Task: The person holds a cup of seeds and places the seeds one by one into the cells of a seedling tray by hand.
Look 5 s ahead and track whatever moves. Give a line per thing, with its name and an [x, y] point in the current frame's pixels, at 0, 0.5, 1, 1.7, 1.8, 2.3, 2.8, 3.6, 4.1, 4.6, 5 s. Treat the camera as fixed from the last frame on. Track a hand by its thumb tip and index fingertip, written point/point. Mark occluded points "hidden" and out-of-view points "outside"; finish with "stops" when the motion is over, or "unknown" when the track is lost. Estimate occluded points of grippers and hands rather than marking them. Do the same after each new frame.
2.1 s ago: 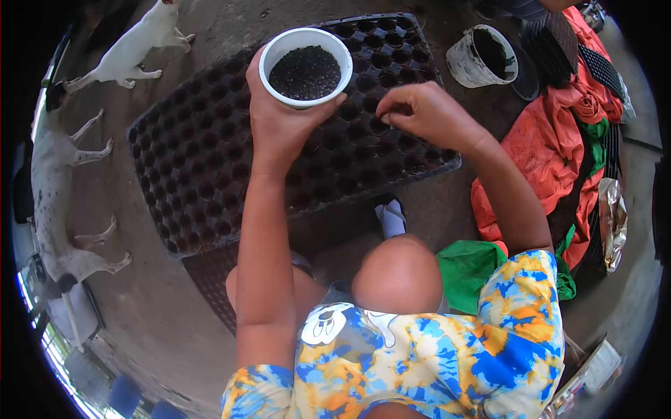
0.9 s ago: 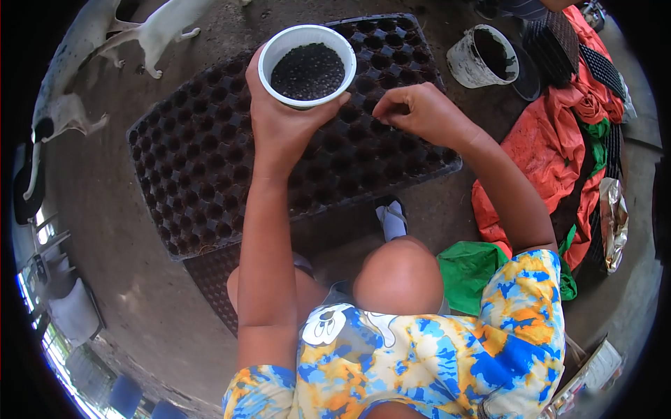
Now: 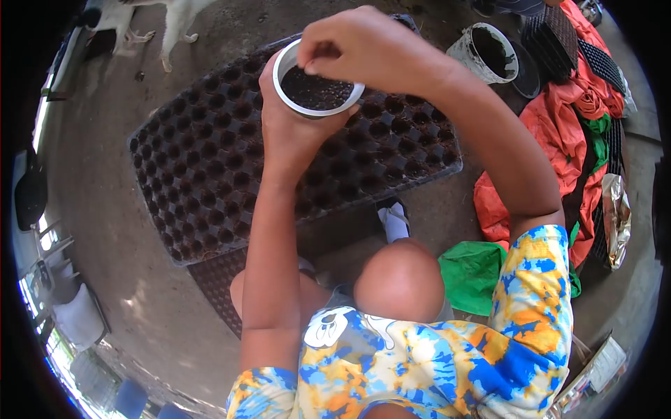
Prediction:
white plastic cup of seeds: [318, 81] [310, 75] [294, 73] [300, 73] [306, 73] [285, 73] [278, 75] [300, 78] [289, 76] [278, 74] [268, 74]
left hand: [356, 106]/[291, 49] [349, 106]/[283, 51] [333, 101]/[263, 54] [340, 103]/[271, 52] [349, 102]/[282, 46] [326, 98]/[254, 55] [319, 102]/[248, 58] [339, 104]/[270, 54] unknown
right hand: [316, 66]/[308, 59] [349, 43]/[345, 38] [347, 44]/[341, 42] [329, 58]/[320, 48] [321, 83]/[316, 75] [345, 38]/[339, 35] [349, 42]/[345, 39] [302, 45]/[298, 41] [344, 29]/[338, 28] [347, 32]/[341, 29] [331, 32]/[324, 31]

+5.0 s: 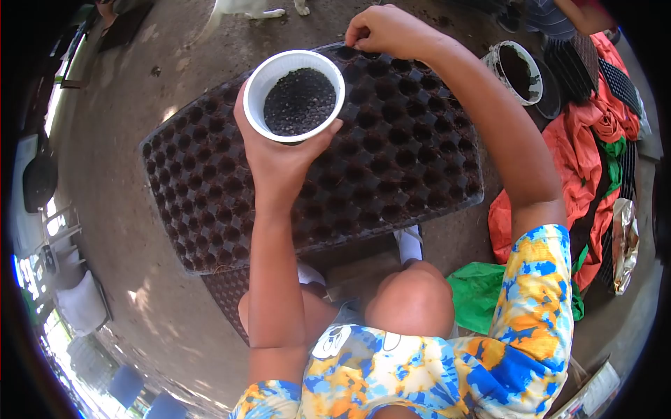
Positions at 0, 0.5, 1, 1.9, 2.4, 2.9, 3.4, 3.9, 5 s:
white plastic cup of seeds: [294, 96] [285, 97] [276, 98] [276, 98] [278, 97] [317, 104] [267, 99] [268, 96] [328, 108]
right hand: [360, 47]/[353, 45] [348, 45]/[345, 48] [348, 53]/[347, 55] [352, 62]/[345, 58] [354, 63]/[343, 54] [321, 113]/[320, 104] [355, 89]/[352, 80] [366, 90]/[362, 84] [324, 113]/[321, 106]

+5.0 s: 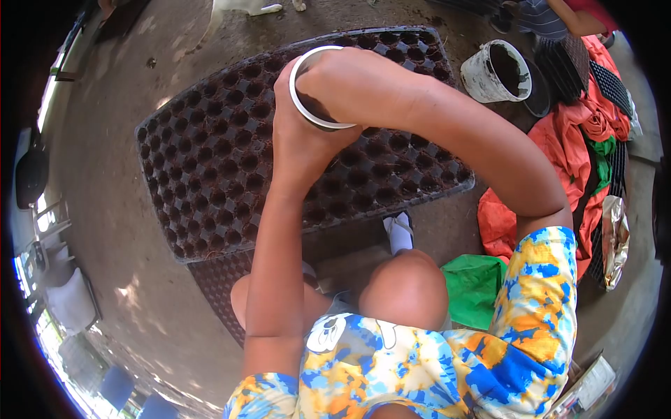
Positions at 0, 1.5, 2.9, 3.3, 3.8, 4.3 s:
white plastic cup of seeds: [327, 88] [301, 79] [348, 96] [355, 99] [324, 85] [375, 105]
left hand: [367, 120]/[305, 55] [341, 111]/[273, 57] [378, 132]/[322, 62] [385, 136]/[329, 62] [361, 121]/[296, 60] [397, 141]/[348, 67]
right hand: [323, 94]/[320, 88] [366, 110]/[365, 102] [352, 110]/[347, 100] [367, 112]/[363, 100] [382, 154]/[372, 149] [364, 111]/[357, 99]

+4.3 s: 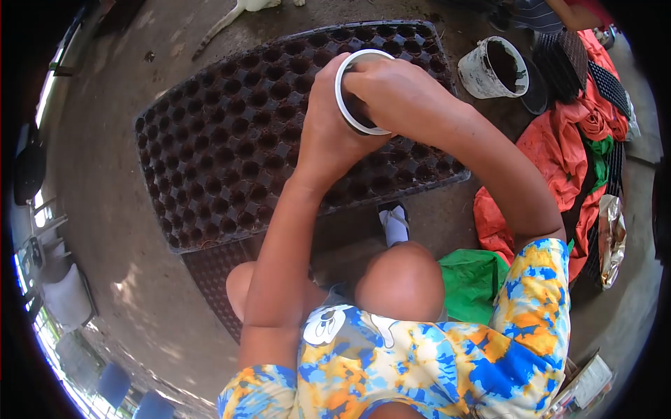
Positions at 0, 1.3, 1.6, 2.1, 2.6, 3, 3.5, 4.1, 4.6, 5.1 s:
white plastic cup of seeds: [371, 92] [362, 89] [358, 86] [318, 67] stops
left hand: [393, 128]/[345, 55] [386, 124]/[337, 54] [384, 124]/[331, 53] [354, 103]/[289, 43] stops
right hand: [360, 98]/[354, 87] [357, 100]/[343, 90] [356, 86]/[344, 79] [387, 179]/[379, 171] [390, 182]/[382, 174] [368, 196]/[362, 187] [369, 194]/[355, 184] [367, 192]/[345, 180] [365, 182]/[357, 172] [367, 186]/[366, 179]

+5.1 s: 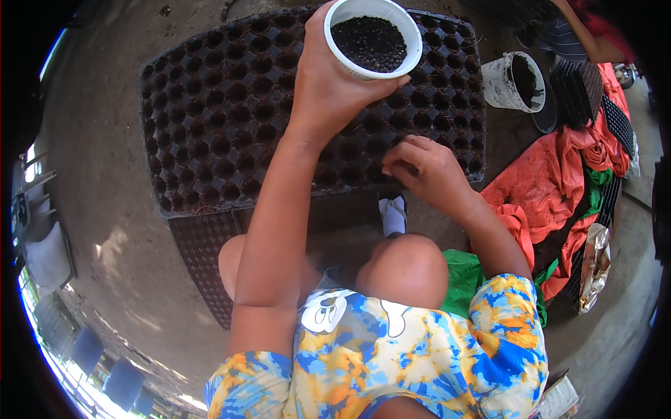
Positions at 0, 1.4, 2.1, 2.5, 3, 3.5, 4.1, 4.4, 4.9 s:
white plastic cup of seeds: [372, 38] [352, 30] [355, 30] [356, 30] [356, 30] [356, 30] [366, 36] [377, 42] [332, 22]
left hand: [402, 79]/[343, 1] [388, 65]/outside stops
right hand: [390, 170]/[390, 163] [388, 155]/[379, 146] [389, 153]/[379, 142] [410, 162]/[410, 156] [406, 178]/[406, 174] [410, 142]/[408, 131] [397, 56]/[390, 48] [368, 54]/[360, 46] [386, 112]/[379, 104]

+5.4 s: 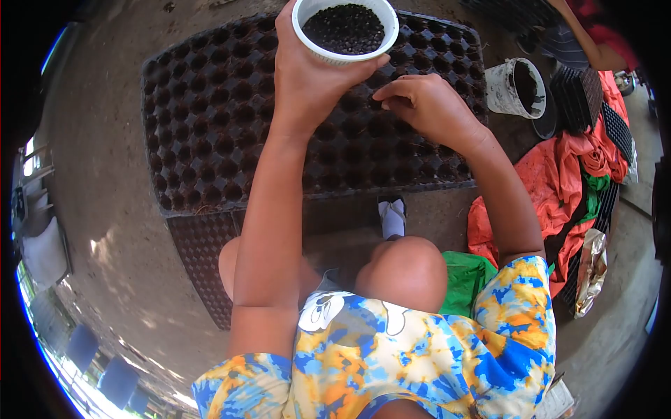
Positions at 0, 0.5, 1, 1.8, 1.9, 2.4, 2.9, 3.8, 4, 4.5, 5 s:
white plastic cup of seeds: [345, 25] [347, 27] [350, 29] [336, 27] [310, 23] [313, 16] [319, 16] [335, 27] [305, 21] stops
right hand: [389, 103]/[379, 96] [385, 99]/[377, 84] [393, 37]/[389, 24] [371, 18]/[363, 11] [382, 39]/[374, 34] [381, 73]/[371, 66] [379, 72]/[372, 65] [335, 19]/[326, 13] [370, 10]/[361, 6] [374, 25]/[371, 19] [377, 8]/[374, 3]

